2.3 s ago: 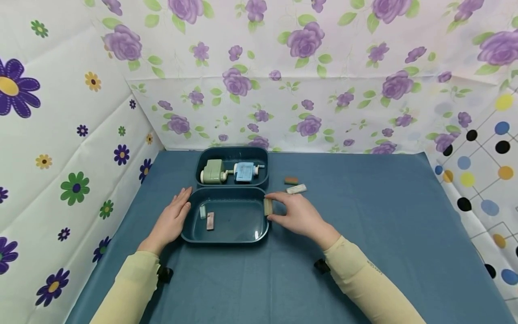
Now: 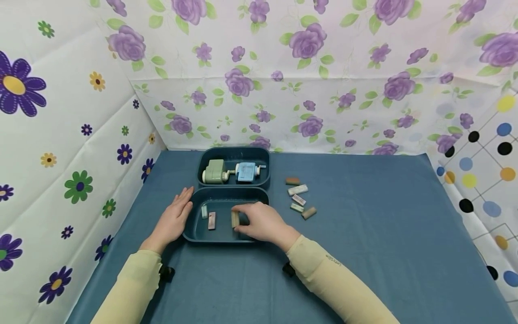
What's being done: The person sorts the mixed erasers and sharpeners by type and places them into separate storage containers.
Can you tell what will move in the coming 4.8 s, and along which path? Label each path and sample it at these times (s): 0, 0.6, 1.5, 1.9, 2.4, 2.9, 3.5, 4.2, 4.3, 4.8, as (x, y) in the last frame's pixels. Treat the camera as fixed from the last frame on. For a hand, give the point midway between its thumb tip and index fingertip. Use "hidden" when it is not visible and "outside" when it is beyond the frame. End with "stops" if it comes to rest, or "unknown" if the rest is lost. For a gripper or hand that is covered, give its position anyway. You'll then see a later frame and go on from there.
tan eraser: (235, 219) (235, 222) (221, 227) stops
right hand: (231, 218) (230, 220) (220, 217) (222, 215) (227, 214) (246, 209) (273, 201) (300, 202) (302, 203) (302, 215)

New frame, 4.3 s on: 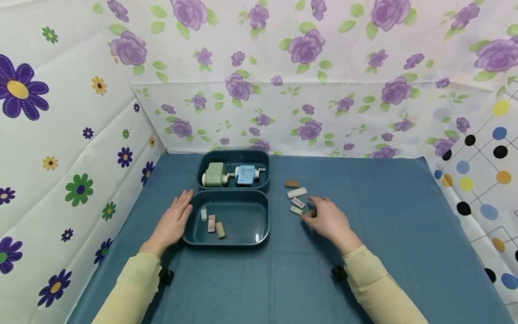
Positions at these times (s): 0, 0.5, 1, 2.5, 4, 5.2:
right hand: (301, 206) (302, 217) (303, 220) (305, 221) (305, 221) (300, 210)

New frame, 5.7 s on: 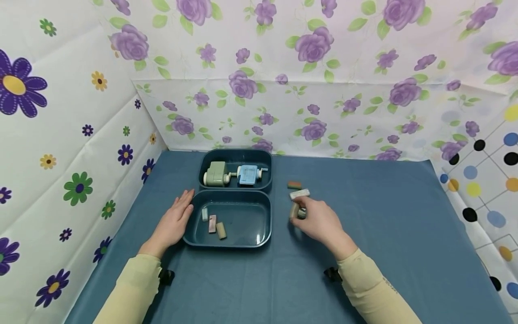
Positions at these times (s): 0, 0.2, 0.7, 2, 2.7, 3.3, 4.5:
brownish tan eraser: (295, 211) (292, 209) (279, 207) (254, 213) (239, 222) (234, 220) (229, 221)
right hand: (289, 208) (286, 207) (273, 206) (251, 211) (236, 221) (231, 217) (272, 202)

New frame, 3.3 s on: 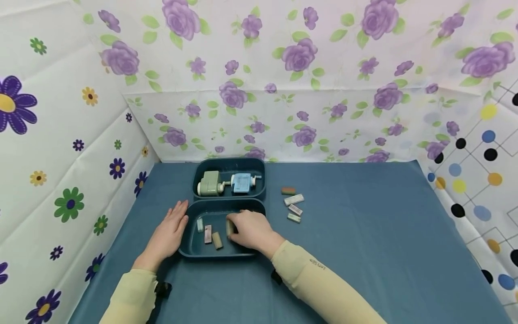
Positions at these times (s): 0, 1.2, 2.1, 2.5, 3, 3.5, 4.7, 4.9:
right hand: (226, 225) (266, 207) (293, 214) (291, 214) (289, 214) (289, 215) (286, 220) (286, 220)

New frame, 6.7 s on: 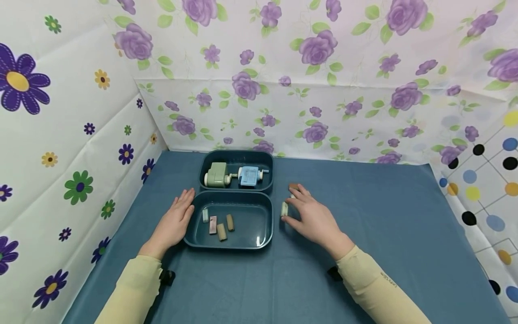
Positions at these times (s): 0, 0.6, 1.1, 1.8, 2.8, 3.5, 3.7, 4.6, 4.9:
pale green eraser: (284, 210) (261, 217) (241, 219) (245, 219) stops
right hand: (280, 210) (257, 216) (240, 216) (244, 214) (272, 205) (301, 205) (303, 206) stops

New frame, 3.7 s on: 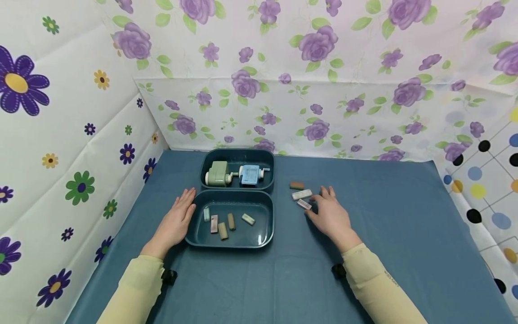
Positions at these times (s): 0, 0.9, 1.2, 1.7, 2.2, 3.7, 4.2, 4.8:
pink and white eraser: (304, 204) (304, 205) (304, 205) (304, 204) (304, 204) (241, 239) stops
right hand: (304, 205) (305, 208) (305, 209) (305, 209) (305, 208) (253, 215) (256, 212) (262, 209)

